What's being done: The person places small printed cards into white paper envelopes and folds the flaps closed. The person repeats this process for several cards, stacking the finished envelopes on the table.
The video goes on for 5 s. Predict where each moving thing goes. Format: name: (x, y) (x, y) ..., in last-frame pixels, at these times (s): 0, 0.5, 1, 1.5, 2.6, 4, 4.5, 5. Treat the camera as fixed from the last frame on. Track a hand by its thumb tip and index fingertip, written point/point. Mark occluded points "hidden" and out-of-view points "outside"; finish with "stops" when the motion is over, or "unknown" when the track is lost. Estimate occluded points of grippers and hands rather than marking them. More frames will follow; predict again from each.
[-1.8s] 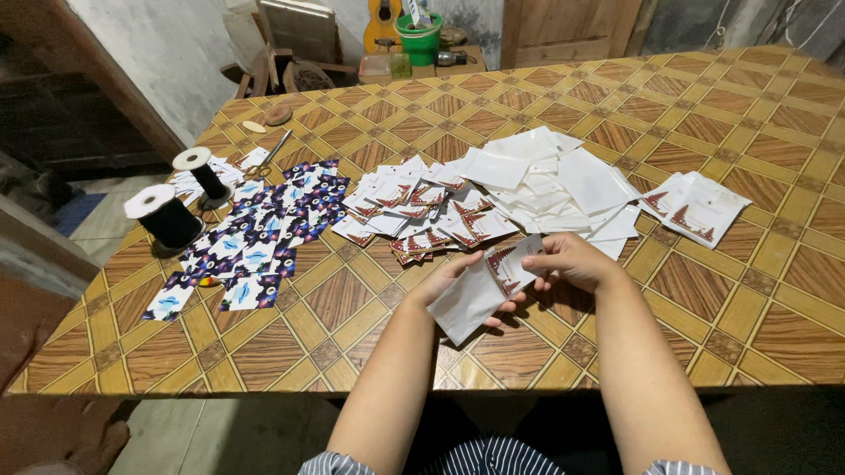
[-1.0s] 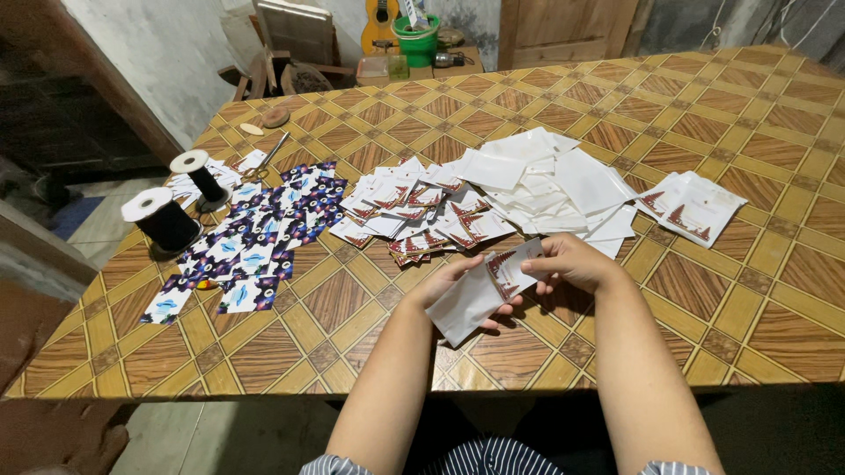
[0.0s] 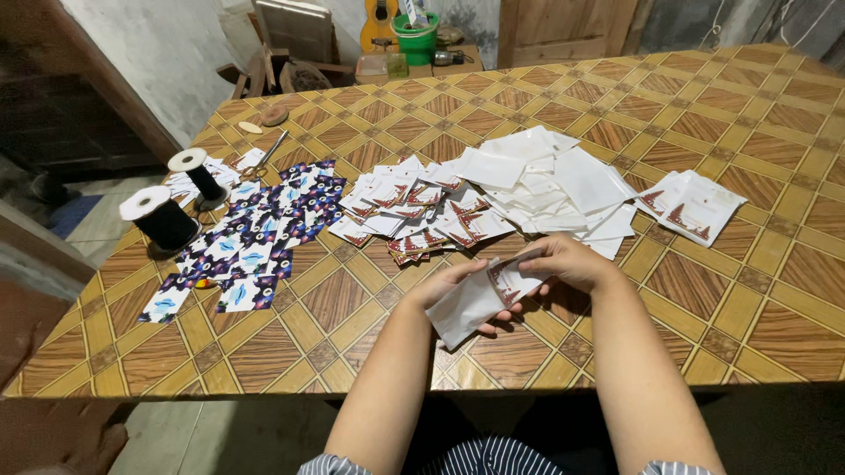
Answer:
card printed with red trees: (518, 276) (513, 270) (509, 267) (508, 266) (498, 247) (492, 244) (498, 250) (499, 252)
left hand: (490, 262)/(518, 287) (488, 257)/(519, 284) (484, 252)/(519, 279) (482, 252)/(516, 280) (468, 243)/(505, 261) (461, 242)/(501, 256) (468, 247)/(504, 263) (471, 247)/(507, 264)
right hand: (519, 269)/(509, 262) (516, 263)/(509, 254) (514, 255)/(508, 243) (510, 254)/(504, 244) (517, 233)/(516, 217) (511, 240)/(509, 216) (517, 230)/(518, 220) (517, 231)/(519, 222)

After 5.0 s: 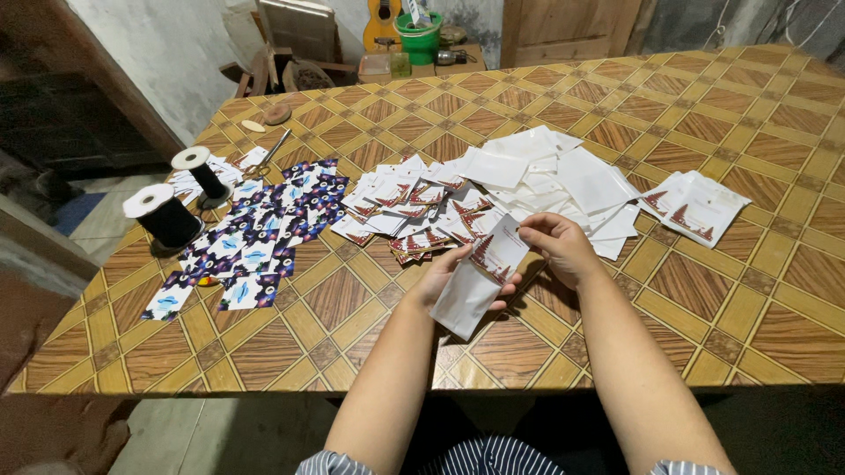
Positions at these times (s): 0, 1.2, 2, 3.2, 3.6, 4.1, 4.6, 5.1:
white envelope with clear front: (470, 292) (466, 302) (470, 312) (466, 300) stops
card printed with red trees: (499, 251) (507, 273) (498, 288) (489, 273) (485, 277) (480, 283) (478, 293) (477, 295)
left hand: (471, 246)/(508, 263) (481, 256)/(512, 287) (488, 262)/(516, 287) (476, 248)/(510, 274) (474, 247)/(508, 271) (478, 249)/(508, 259) (484, 253)/(512, 268) (486, 255)/(511, 272)
right hand: (518, 230)/(520, 220) (519, 264)/(516, 254) (509, 279)/(502, 268) (507, 254)/(507, 246) (501, 255)/(501, 248) (496, 263)/(494, 251) (500, 277)/(493, 270) (495, 276)/(494, 270)

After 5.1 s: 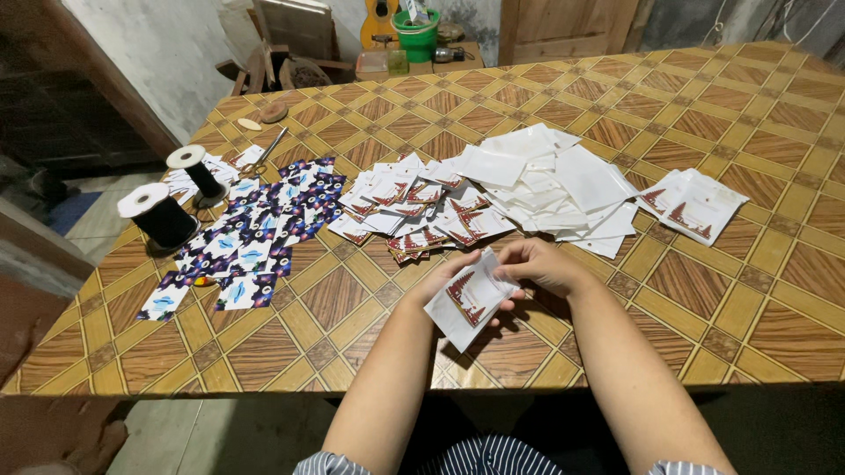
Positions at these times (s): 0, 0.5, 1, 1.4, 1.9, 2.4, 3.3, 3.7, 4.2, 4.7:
white envelope with clear front: (470, 301) (470, 301) (468, 299) (468, 270) (479, 229) (483, 232) stops
card printed with red trees: (475, 294) (475, 295) (473, 293) (474, 266) (485, 230) stops
left hand: (484, 254)/(510, 271) (489, 254)/(510, 272) (489, 251)/(510, 269) (450, 226)/(501, 253) (463, 238)/(460, 243) (469, 242)/(464, 245) (474, 243)/(471, 249) (477, 245)/(474, 250) (477, 246)/(475, 251) (481, 248)/(483, 252)
right hand: (494, 275)/(493, 270) (493, 277)/(490, 274) (492, 280)/(492, 276) (488, 255)/(489, 249) (496, 238)/(498, 232) (500, 239)/(504, 231) (498, 242)/(500, 231) (490, 243)/(495, 229) (491, 231)/(496, 224) (489, 239)/(498, 227)

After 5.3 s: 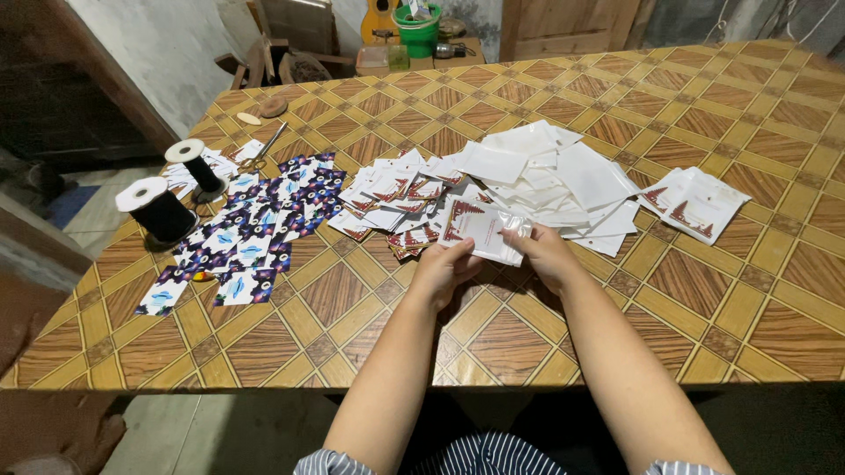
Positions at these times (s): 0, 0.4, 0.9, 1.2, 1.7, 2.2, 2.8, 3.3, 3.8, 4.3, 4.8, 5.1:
white envelope with clear front: (483, 231) (482, 229) (472, 222) (483, 217) (502, 229) (504, 261) (498, 267) (495, 268) stops
card printed with red trees: (475, 228) (474, 227) (464, 220) (473, 219) (495, 237) (504, 270) (499, 277) (497, 278) stops
left hand: (475, 237)/(476, 244) (471, 235)/(470, 241) (462, 232)/(460, 239) (466, 232)/(462, 233) (485, 247)/(478, 239) (495, 259)/(491, 249) (482, 237)/(483, 239) (485, 244)/(482, 242) (489, 245)/(486, 242) (489, 245)/(486, 244) stops
right hand: (496, 234)/(497, 224) (508, 227)/(501, 224) (514, 216)/(500, 226) (510, 227)/(509, 223) (524, 215)/(525, 213) (510, 230)/(510, 227) (498, 234)/(497, 235) (489, 241)/(492, 239) stops

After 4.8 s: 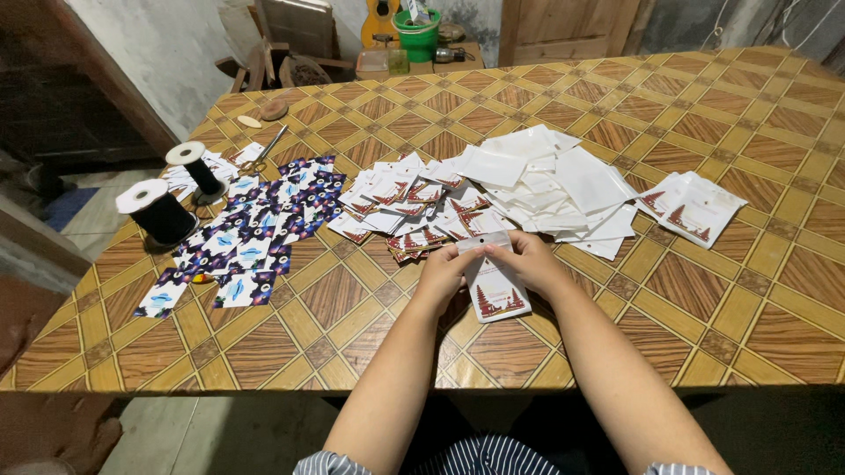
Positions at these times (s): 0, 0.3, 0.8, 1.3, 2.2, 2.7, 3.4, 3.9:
white envelope with clear front: (494, 277) (494, 278) (492, 277) (492, 277) (470, 252) (531, 188) (666, 198) (675, 203)
card printed with red trees: (496, 286) (496, 287) (495, 286) (493, 285) (474, 260) (532, 196) (660, 202) (669, 207)
left hand: (486, 250)/(483, 253) (484, 251)/(481, 253) (481, 250)/(484, 250) (472, 250)/(481, 245) (441, 232)/(447, 228) (446, 228)/(457, 231) (449, 232)/(458, 234) (438, 231)/(443, 229)
right hand: (483, 246)/(485, 243) (484, 247)/(485, 244) (491, 247)/(487, 248) (501, 239)/(493, 247) (489, 253)/(485, 249) (556, 201)/(556, 205) (675, 208)/(669, 219) (671, 224)/(702, 231)

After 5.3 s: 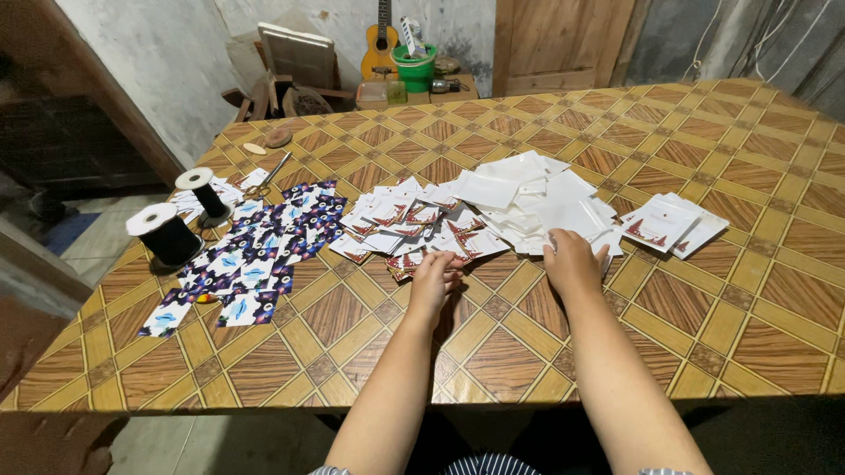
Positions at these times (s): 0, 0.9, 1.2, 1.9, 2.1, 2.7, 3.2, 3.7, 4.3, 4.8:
plain white envelope: (576, 219) (579, 228) (572, 236) (460, 259) (441, 260) (433, 265) (433, 264) (418, 258) (408, 257) (417, 263)
left hand: (450, 254)/(454, 255) (452, 256)/(456, 256) (456, 256)/(458, 256) (434, 237)/(477, 247) (408, 244)/(458, 232) (399, 239)/(447, 230) (401, 238)/(438, 229) (378, 242)/(404, 230) (369, 244)/(397, 231) (378, 244)/(416, 230)
right hand: (547, 246)/(550, 233) (548, 259)/(543, 248) (518, 266)/(519, 267) (457, 302)/(455, 290) (459, 298)/(458, 290) (461, 299)/(464, 293) (458, 297)/(461, 291) (464, 291)/(457, 262) (467, 293)/(471, 273) (472, 286)/(466, 264)

